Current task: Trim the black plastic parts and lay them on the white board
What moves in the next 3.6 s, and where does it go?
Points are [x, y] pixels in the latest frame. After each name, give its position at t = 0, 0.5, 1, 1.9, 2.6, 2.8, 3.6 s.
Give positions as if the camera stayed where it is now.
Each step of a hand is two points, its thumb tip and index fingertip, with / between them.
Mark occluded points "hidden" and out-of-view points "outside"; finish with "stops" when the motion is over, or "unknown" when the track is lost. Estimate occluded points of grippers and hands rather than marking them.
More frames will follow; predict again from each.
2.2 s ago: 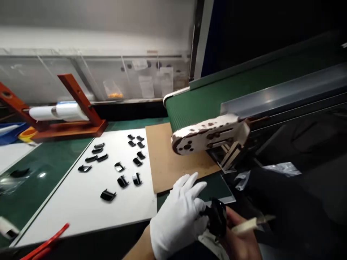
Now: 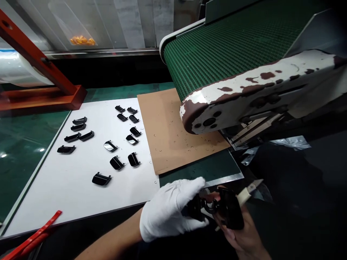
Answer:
glossy black plastic part: [194, 207] [205, 220] [205, 213] [172, 155] stops
glossy black plastic part: [230, 208] [234, 211] [226, 202] [216, 190] [199, 205] [198, 205] [197, 202]
cream-handled trimming knife: [244, 196] [222, 190] [232, 193] [248, 197] [231, 202] [229, 202] [226, 205]
black plastic sprue: [211, 206] [220, 216] [224, 208] [231, 197] [215, 202] [214, 204] [210, 206]
left hand: [205, 221]/[207, 180] [234, 251]/[223, 198] [230, 238]/[225, 200] [177, 167]/[172, 146] [214, 233]/[209, 181] [215, 230]/[208, 180] [202, 211]/[207, 190]
right hand: [219, 208]/[218, 192] [218, 201]/[210, 209] unknown

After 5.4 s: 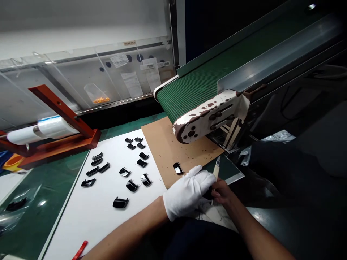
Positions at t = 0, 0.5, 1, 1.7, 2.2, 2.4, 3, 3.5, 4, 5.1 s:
glossy black plastic part: [208, 193] [203, 191] [200, 189] [208, 179] [213, 186] [214, 187] [215, 189] [217, 189] [217, 190] [209, 181]
cream-handled trimming knife: [216, 173] [209, 178] [209, 179] [216, 181] [222, 182] [223, 182] [221, 179] [221, 180] [222, 182] [227, 172]
right hand: [204, 178]/[202, 184] [198, 182]/[197, 189] [201, 183]/[205, 189] unknown

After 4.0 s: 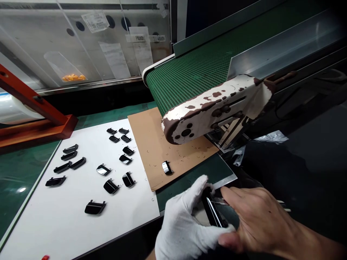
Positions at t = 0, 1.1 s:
glossy black plastic part: [213, 209] [204, 197]
cream-handled trimming knife: [221, 201] [229, 188]
left hand: [232, 232]/[207, 179] [230, 221]/[197, 168]
right hand: [223, 244]/[229, 214] [234, 189]/[216, 192]

